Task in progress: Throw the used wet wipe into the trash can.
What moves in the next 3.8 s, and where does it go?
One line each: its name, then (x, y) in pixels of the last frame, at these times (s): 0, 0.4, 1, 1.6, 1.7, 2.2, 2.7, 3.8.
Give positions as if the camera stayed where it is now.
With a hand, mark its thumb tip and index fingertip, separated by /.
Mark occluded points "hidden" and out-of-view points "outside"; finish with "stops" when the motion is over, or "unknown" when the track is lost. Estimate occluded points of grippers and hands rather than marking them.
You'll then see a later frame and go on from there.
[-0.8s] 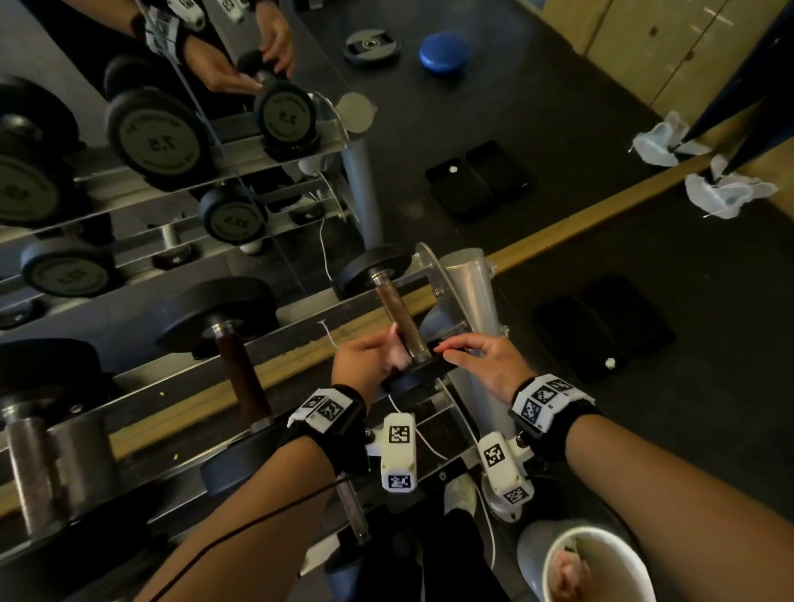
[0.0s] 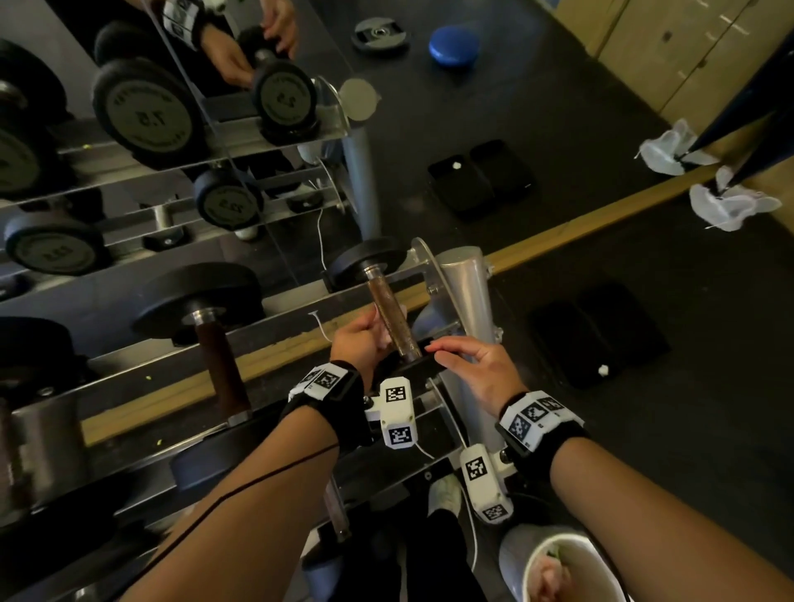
pink wet wipe: (380, 331) (382, 336) (383, 335) (375, 321) (379, 331) (369, 302) (390, 333) outside
left hand: (380, 327)/(390, 313) (378, 333)/(383, 316) (384, 328)/(398, 317) (376, 311)/(388, 307) (376, 321)/(389, 318) (373, 291)/(376, 288) (391, 339)/(405, 333) outside
right hand: (435, 358)/(428, 348) (436, 358)/(428, 349) (434, 359)/(427, 348) (433, 358)/(426, 349) (433, 358)/(427, 349) (433, 360)/(426, 350) (433, 358)/(423, 352) outside

